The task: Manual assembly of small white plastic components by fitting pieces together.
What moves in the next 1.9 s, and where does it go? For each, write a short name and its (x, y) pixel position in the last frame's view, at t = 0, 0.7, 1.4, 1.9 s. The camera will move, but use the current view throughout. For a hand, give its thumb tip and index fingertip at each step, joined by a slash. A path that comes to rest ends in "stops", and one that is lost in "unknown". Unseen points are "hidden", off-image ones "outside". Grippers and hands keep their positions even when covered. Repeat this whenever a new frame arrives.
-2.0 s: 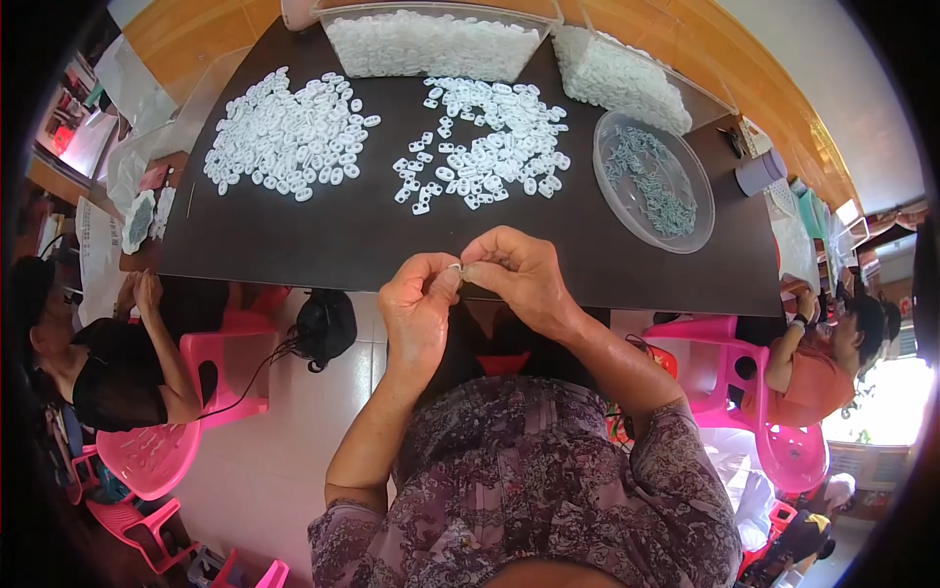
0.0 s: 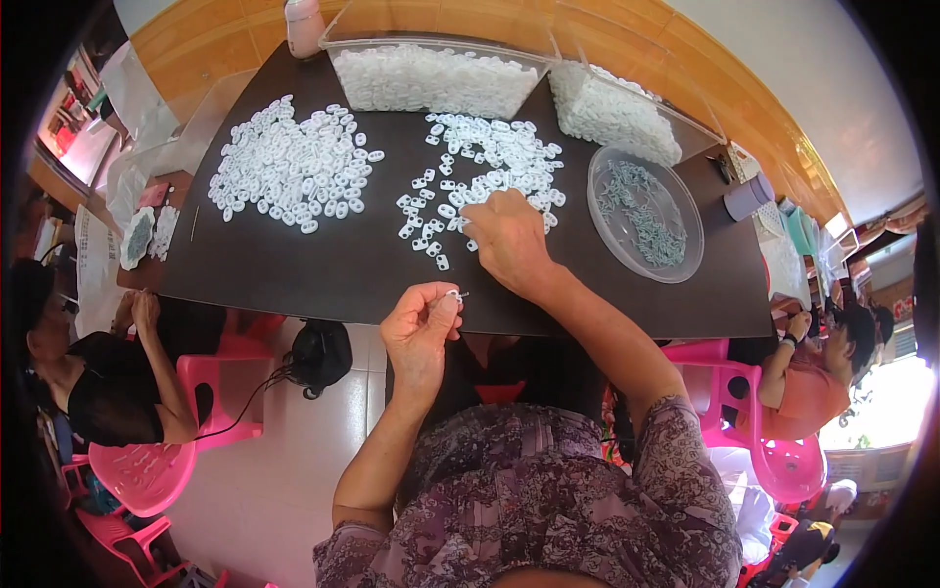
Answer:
white oval plastic piece: hidden (466, 228) (483, 288) (488, 295)
right hand: (474, 226)/(470, 217) (470, 230)/(473, 219) (493, 293)/(488, 280) (494, 293)/(486, 285)

